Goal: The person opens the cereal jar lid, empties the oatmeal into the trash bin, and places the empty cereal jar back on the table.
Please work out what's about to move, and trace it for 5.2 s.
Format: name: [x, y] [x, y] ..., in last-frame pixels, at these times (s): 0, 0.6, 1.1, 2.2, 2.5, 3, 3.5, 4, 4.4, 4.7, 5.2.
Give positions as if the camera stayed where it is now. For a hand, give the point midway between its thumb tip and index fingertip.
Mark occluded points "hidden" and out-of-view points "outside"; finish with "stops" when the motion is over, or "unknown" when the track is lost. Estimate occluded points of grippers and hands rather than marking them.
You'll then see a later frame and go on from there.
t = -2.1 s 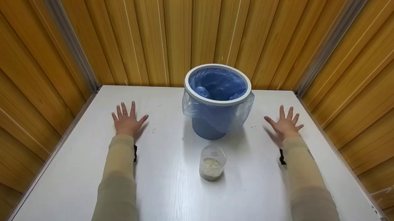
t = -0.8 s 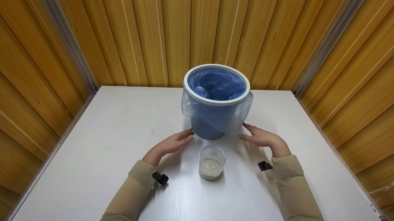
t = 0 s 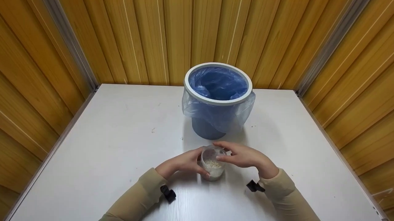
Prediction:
clear plastic jar of oatmeal: [212, 166] [212, 162] [212, 158] [209, 156] [208, 158] [210, 159] [208, 155] [207, 155] [208, 158] [208, 159] [209, 156]
clear round jar lid: [214, 155] [217, 154] [219, 148] [220, 150] [221, 153] [222, 153] [219, 149] [221, 150] [220, 154] [222, 155] [221, 150]
left hand: [216, 166] [219, 161] [219, 158] [217, 158] [217, 162] [218, 159] [215, 156] [214, 158] [216, 160] [215, 161] [213, 157]
right hand: [219, 153] [216, 154] [218, 147] [215, 149] [214, 156] [218, 156] [218, 146] [215, 150] [216, 156] [218, 159] [220, 143]

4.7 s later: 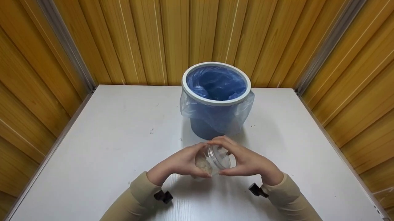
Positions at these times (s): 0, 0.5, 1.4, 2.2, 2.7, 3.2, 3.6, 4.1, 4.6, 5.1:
clear plastic jar of oatmeal: [207, 160] [208, 156] [206, 156] [205, 158] [206, 159] [206, 158] [205, 155] [205, 153] [203, 148] [198, 143]
clear round jar lid: [222, 156] [221, 151] [219, 151] [219, 153] [220, 154] [221, 152] [225, 149] [232, 146] [241, 139] [248, 139]
left hand: [214, 162] [213, 158] [212, 159] [213, 161] [213, 162] [212, 160] [211, 158] [210, 156] [207, 152] [202, 147]
right hand: [217, 160] [219, 144] [214, 152] [215, 155] [216, 157] [219, 156] [222, 153] [227, 149] [237, 142] [243, 142]

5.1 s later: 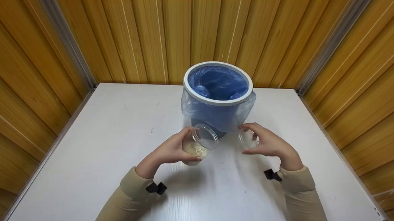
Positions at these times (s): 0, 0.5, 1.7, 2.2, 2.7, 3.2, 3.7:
clear plastic jar of oatmeal: [199, 143] [194, 138] [186, 123] [184, 115] [182, 104] [179, 95] [178, 87]
left hand: [203, 146] [198, 142] [191, 125] [189, 117] [187, 106] [183, 96] [183, 89]
right hand: [244, 142] [245, 142] [244, 146] [245, 146] [246, 141] [253, 122] [262, 89]

